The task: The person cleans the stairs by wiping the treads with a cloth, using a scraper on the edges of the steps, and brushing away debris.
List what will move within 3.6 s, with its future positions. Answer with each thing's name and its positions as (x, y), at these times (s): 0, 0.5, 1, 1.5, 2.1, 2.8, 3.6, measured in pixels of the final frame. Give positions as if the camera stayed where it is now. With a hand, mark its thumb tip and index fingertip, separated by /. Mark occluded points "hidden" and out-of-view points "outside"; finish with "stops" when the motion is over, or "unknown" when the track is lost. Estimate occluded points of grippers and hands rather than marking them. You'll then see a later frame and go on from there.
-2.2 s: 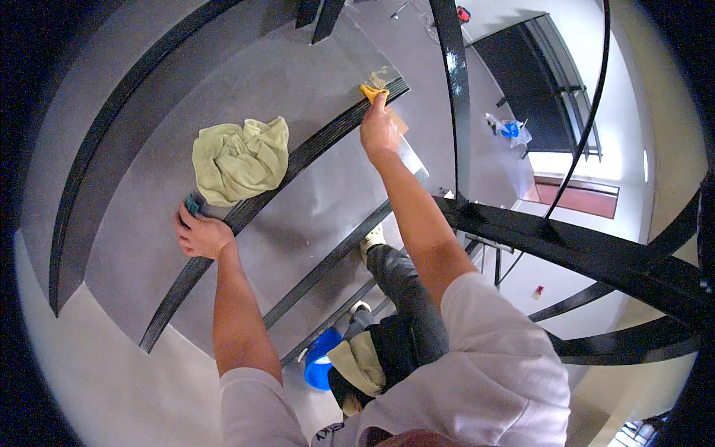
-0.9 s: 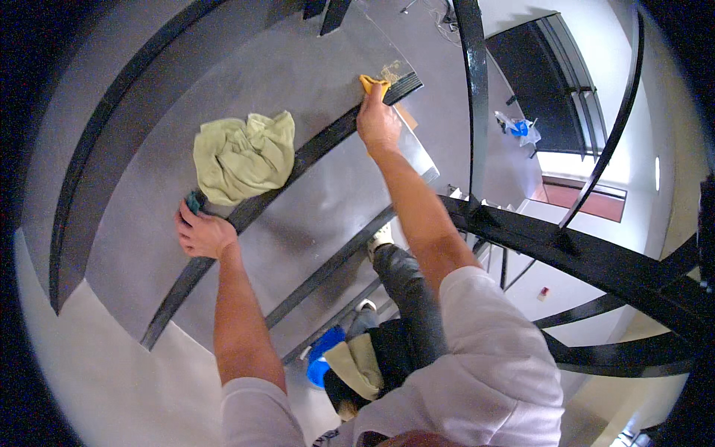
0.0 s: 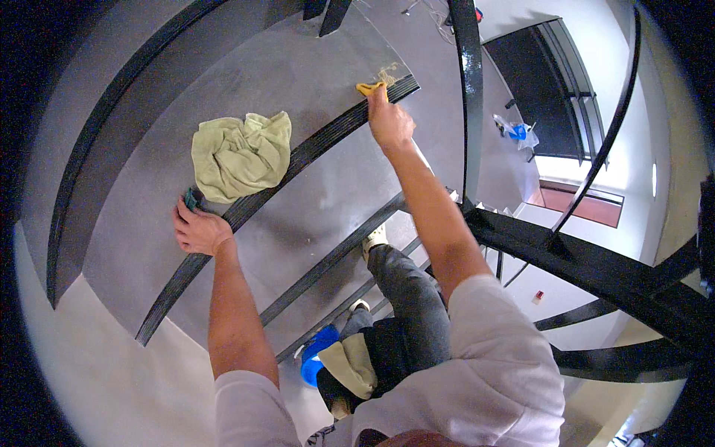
yellow plastic scraper: (371, 91) (374, 92) (414, 83) (399, 84) (404, 85) stops
right hand: (369, 102)/(381, 90) (368, 93)/(379, 91) (408, 91)/(414, 82) (401, 91)/(400, 85) (402, 93)/(402, 85) (407, 90)/(408, 80) (406, 94)/(405, 86)

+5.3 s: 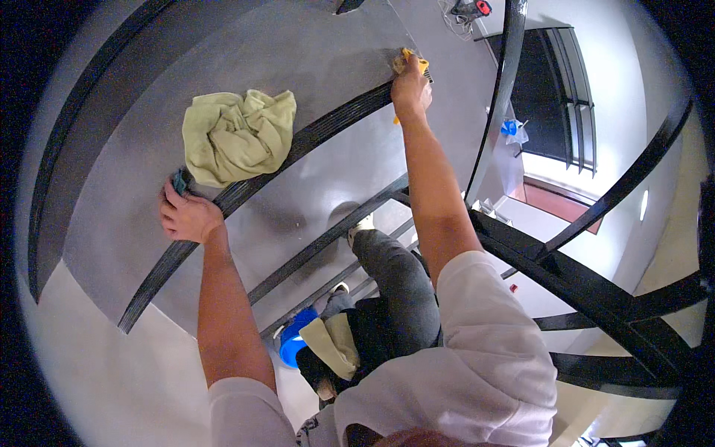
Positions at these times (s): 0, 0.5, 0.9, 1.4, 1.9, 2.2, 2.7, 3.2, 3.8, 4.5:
yellow plastic scraper: (416, 65) (412, 72) (415, 65) (413, 67) (412, 81) (416, 79) (417, 57) (424, 60) (389, 78) (380, 77)
right hand: (408, 78)/(409, 63) (407, 83)/(408, 69) (413, 77)/(413, 69) (410, 81)/(410, 67) (410, 85)/(411, 77) (415, 84)/(417, 75) (414, 69)/(415, 60) (419, 65)/(433, 57) (386, 82)/(401, 83) (376, 75)/(392, 84)

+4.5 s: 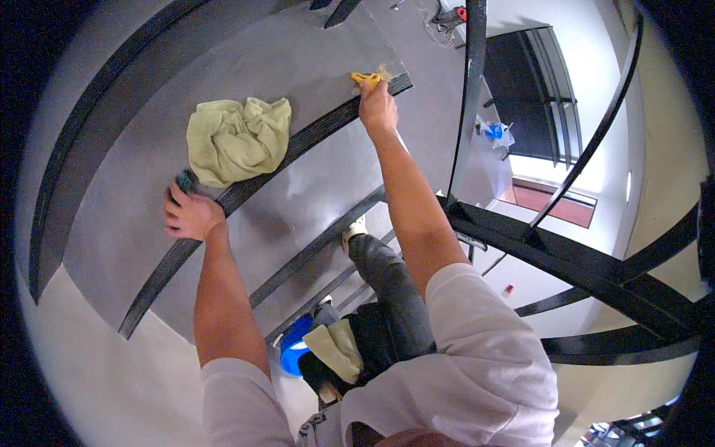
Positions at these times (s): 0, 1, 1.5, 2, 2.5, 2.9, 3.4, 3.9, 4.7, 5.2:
yellow plastic scraper: (368, 82) (374, 77) (378, 77) (375, 78) (380, 80) (379, 81) (387, 83) (378, 81) (394, 125) (383, 190)
left hand: (188, 194)/(173, 183) (191, 192)/(175, 181) (189, 193)/(174, 183) (188, 195)/(173, 185) (186, 191)/(171, 180) (187, 195)/(172, 184) (183, 190)/(170, 180) (183, 191)/(169, 182) (184, 189)/(162, 183) (277, 173)/(257, 158)
right hand: (364, 80)/(379, 88) (367, 79)/(384, 87) (371, 81)/(391, 85) (367, 80)/(386, 87) (372, 81)/(392, 85) (369, 85)/(390, 90) (383, 87)/(397, 81) (375, 84)/(385, 73) (410, 115)/(401, 141) (394, 170)/(386, 199)

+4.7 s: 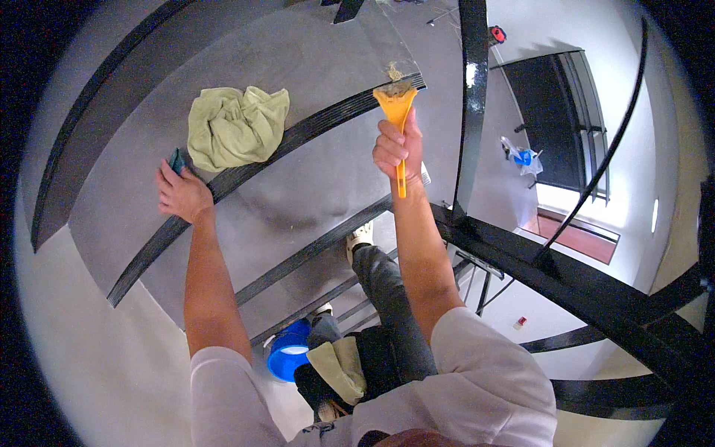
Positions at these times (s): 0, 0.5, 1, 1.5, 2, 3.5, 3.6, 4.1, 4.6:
yellow plastic scraper: (397, 121) (373, 186) (363, 238) (358, 248) (367, 248) (392, 156) (400, 127) (408, 80) (407, 75)
left hand: (185, 169)/(165, 160) (257, 154)/(242, 139) (338, 202)/(332, 206) (330, 215)/(324, 220) (339, 222)/(330, 223) (165, 180)/(143, 178) (150, 196)/(131, 200) (145, 206)/(132, 215) (146, 208)/(137, 216)
right hand: (415, 111)/(403, 138) (388, 165)/(373, 194) (377, 204)/(370, 248) (370, 216)/(358, 255) (379, 222)/(349, 238) (404, 130)/(393, 128) (405, 110)/(402, 105) (405, 80)/(406, 77) (404, 83)/(404, 78)

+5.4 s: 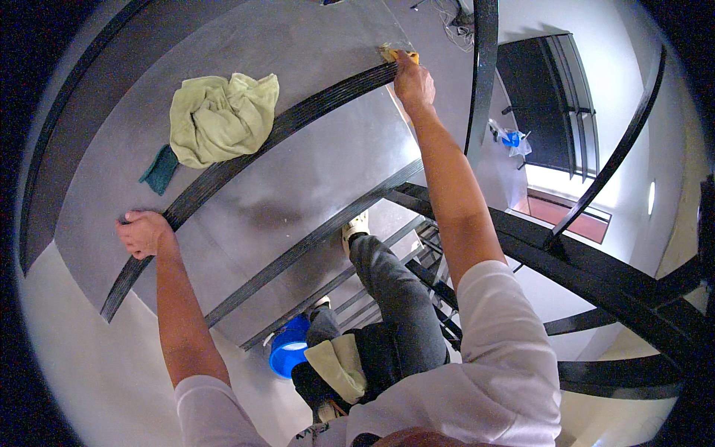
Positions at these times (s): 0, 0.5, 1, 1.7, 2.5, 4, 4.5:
yellow plastic scraper: (407, 58) (403, 33) (402, 57) stops
right hand: (402, 63)/(400, 56) (393, 36)/(394, 29) (399, 62)/(398, 53) (397, 59)/(394, 54) (393, 63)/(393, 57) (396, 59)/(395, 48) (396, 60)/(395, 49)

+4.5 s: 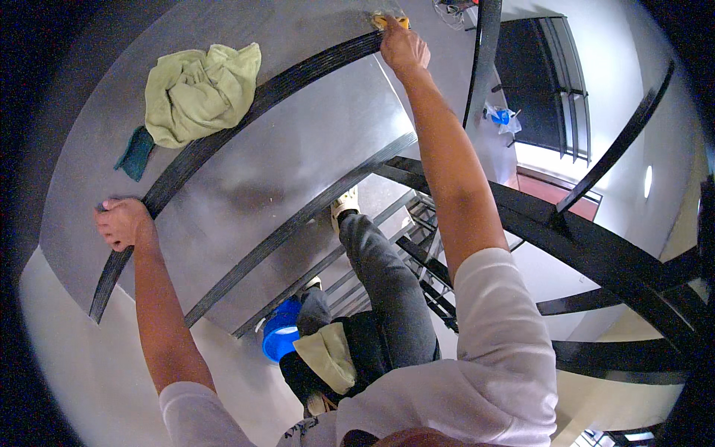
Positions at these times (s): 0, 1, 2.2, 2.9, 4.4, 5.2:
yellow plastic scraper: (392, 23) (406, 61) (405, 47) (405, 68) (377, 38) (417, 23)
right hand: (388, 29)/(386, 17) (400, 18)/(398, 13) (401, 17)/(404, 18) (404, 25)/(404, 25) (374, 32)/(374, 30) outside

